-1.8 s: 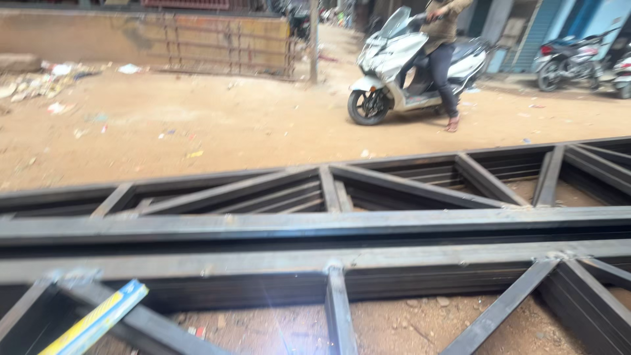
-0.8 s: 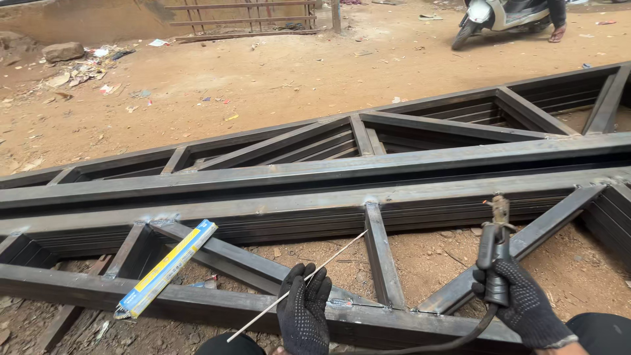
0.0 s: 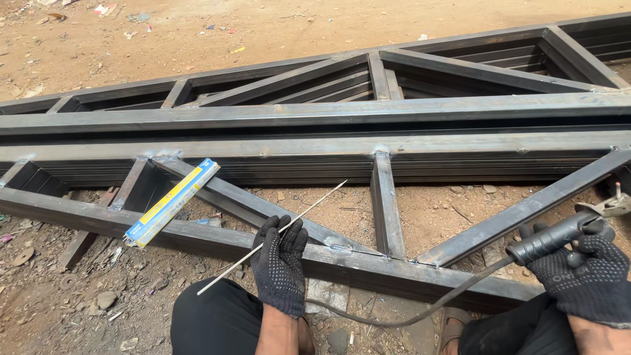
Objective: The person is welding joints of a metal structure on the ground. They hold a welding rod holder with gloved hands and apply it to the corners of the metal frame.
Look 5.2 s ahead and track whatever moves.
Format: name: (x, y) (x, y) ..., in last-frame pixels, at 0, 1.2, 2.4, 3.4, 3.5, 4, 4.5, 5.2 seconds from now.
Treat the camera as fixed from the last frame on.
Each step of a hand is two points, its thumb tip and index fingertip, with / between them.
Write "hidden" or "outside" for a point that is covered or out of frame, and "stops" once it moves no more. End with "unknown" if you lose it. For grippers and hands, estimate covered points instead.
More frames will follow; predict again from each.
welding electrode holder with cable: (570, 231) (429, 249) (436, 243) (449, 276) (441, 272) (448, 267) (450, 271) (464, 281)
thin welding rod: (273, 238) (336, 223) (341, 227) (398, 238) (390, 235) (395, 233) (396, 239) (409, 242)
left hand: (270, 230)/(275, 218) (326, 217)/(336, 213) (344, 224)/(350, 216) (447, 308)/(447, 282) (445, 307)/(445, 279) (446, 304)/(450, 276) (441, 291)/(444, 284) (450, 307)/(458, 301)
right hand: (579, 238)/(567, 223) (446, 260)/(424, 236) (444, 257)/(434, 234) (432, 300)/(455, 263) (425, 294)/(442, 260) (431, 289)/(455, 256) (442, 281)/(452, 272) (445, 300)/(465, 271)

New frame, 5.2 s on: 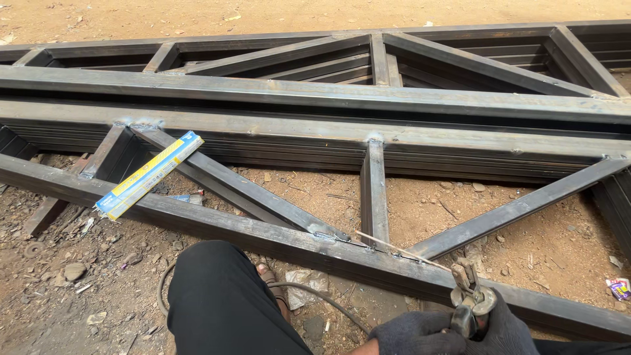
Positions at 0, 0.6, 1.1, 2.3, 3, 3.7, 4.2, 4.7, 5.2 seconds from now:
welding electrode holder with cable: (469, 307) (476, 315) (475, 315) (470, 311) (457, 292) (454, 298) (442, 296) (440, 295) (437, 294)
thin welding rod: (404, 251) (405, 259) (416, 264) (411, 262) (402, 240) (393, 248) (385, 254) stops
left hand: (453, 343)/(460, 332) (462, 351)/(475, 342) (461, 345)/(468, 347) (460, 352)/(470, 338) (453, 323)/(455, 314) (449, 325)/(443, 309) (450, 329)/(445, 320) (449, 330)/(442, 318) (443, 326)/(433, 321)
right hand: (443, 327)/(468, 292) (464, 338)/(485, 304) (458, 337)/(484, 307) (452, 331)/(483, 295) (434, 315)/(462, 279) (431, 322)/(461, 270) (415, 319)/(444, 280) (414, 317)/(439, 272) (413, 319)/(433, 275)

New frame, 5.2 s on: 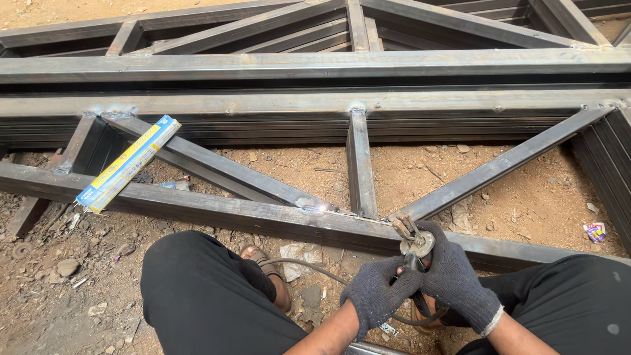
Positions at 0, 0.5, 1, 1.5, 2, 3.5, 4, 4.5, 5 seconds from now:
thin welding rod: (360, 217) (360, 217) (362, 215) (363, 216) (373, 217) (361, 217) (361, 212) (361, 213) (363, 206)
right hand: (393, 275)/(412, 233) (394, 275)/(413, 231) (393, 271)/(418, 226) (394, 271)/(417, 229) (400, 270)/(422, 228) (391, 270)/(414, 230) (391, 266)/(415, 224) (392, 266)/(413, 226) (394, 266)/(420, 220)

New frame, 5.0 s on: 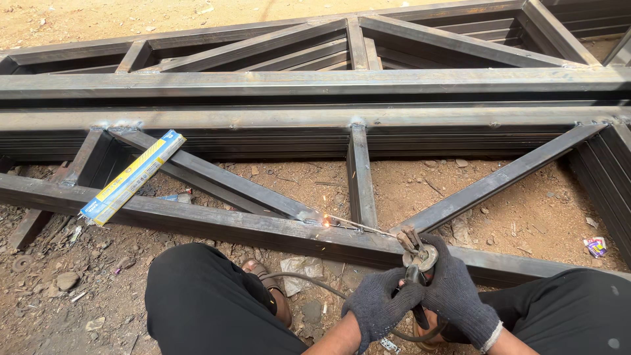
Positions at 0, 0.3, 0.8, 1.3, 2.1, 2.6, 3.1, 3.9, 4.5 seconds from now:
left hand: (420, 289)/(413, 286) (420, 288)/(413, 287) (417, 287)/(411, 290) (417, 287)/(410, 288) (412, 288)/(406, 288) (412, 288)/(406, 287) (412, 284)/(407, 285) (410, 285)/(404, 284) (407, 287)/(401, 287)
right hand: (392, 286)/(418, 240) (393, 286)/(416, 241) (391, 286)/(412, 243) (390, 285)/(409, 245) (387, 286)/(408, 245) (386, 283)/(408, 245) (388, 284)/(408, 239) (387, 285)/(407, 242) (384, 284)/(407, 251)

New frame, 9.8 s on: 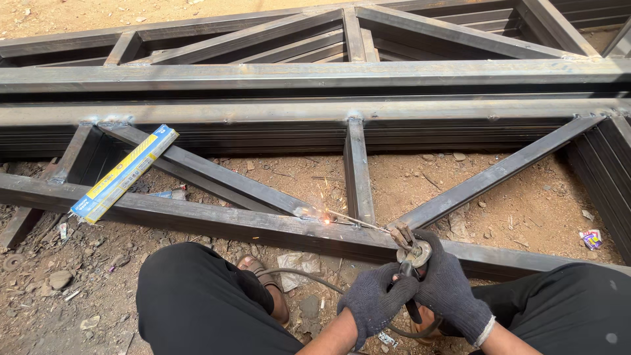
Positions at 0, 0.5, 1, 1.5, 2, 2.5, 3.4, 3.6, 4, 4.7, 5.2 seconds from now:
thin welding rod: (358, 221) (358, 227) (358, 227) (358, 226) (358, 228) (359, 225) (371, 232) (361, 225) stops
right hand: (387, 281)/(415, 236) (388, 281)/(408, 239) (388, 281)/(406, 240) (386, 281)/(407, 240) (388, 282)/(408, 240) (386, 280)/(409, 238) (393, 273)/(400, 242) (388, 281)/(410, 239) stops

